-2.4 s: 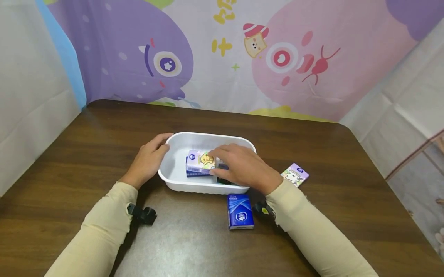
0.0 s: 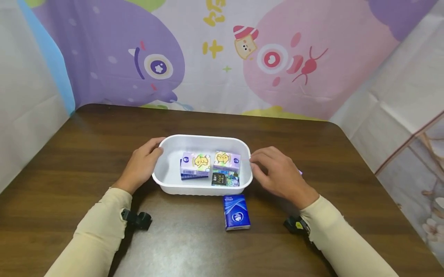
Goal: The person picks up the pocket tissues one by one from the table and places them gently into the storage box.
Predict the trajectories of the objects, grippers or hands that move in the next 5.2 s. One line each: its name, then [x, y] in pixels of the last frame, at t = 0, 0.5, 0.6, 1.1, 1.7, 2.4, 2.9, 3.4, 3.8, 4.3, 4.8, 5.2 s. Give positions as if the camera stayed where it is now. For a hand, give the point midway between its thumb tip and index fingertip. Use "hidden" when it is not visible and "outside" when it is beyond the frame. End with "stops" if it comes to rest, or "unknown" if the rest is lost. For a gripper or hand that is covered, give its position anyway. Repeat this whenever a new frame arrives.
right hand: [247, 163] [259, 165] [260, 165] [271, 167] [274, 169] [272, 170] [271, 170] [272, 170] [272, 170] [272, 169] [271, 168] [268, 164]

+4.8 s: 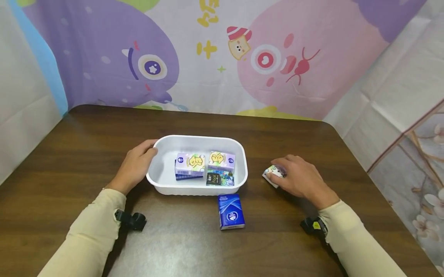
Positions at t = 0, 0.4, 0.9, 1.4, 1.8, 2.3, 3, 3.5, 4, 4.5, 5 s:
purple tissue pack with white cartoon animal: [276, 175] [272, 171] [265, 168] [261, 162] [259, 158] [257, 153] [253, 148] [247, 147] [237, 150] [231, 157] [224, 161]
right hand: [266, 167] [262, 164] [256, 161] [253, 156] [251, 152] [251, 146] [246, 141] [240, 141] [229, 146] [222, 152] [217, 156]

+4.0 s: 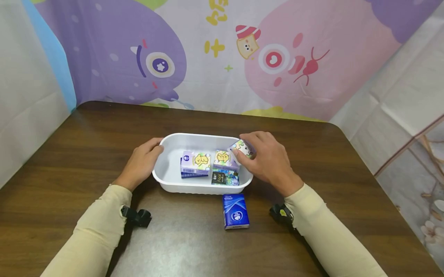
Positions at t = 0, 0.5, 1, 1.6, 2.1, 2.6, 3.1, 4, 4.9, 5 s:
purple tissue pack with white cartoon animal: [243, 150] [236, 157] [230, 161] [229, 162] [229, 162] [228, 160] [226, 159] [226, 155] stops
right hand: [235, 145] [227, 151] [223, 155] [223, 158] [226, 158] [229, 160] [230, 161] [229, 157] [230, 162] [230, 163]

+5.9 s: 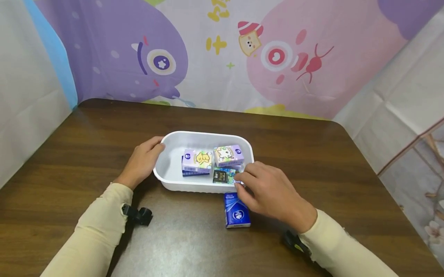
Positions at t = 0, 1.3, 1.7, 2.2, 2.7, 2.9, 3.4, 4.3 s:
blue tissue pack: [237, 210] [233, 211] [232, 212] [227, 210] [224, 207] [224, 207] [223, 207] [225, 193]
right hand: [233, 182] [226, 209] [224, 210] [222, 210] [221, 209] [221, 210] [221, 210] [225, 197]

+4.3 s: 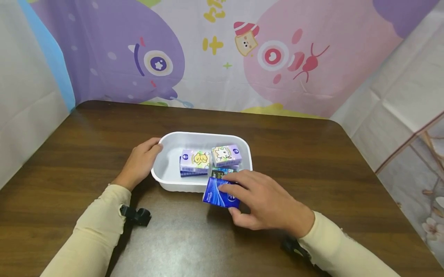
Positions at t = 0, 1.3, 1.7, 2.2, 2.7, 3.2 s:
blue tissue pack: [223, 193] [230, 170] [229, 173] stops
right hand: [223, 197] [230, 171] [229, 171] [229, 173] [236, 166] [256, 151]

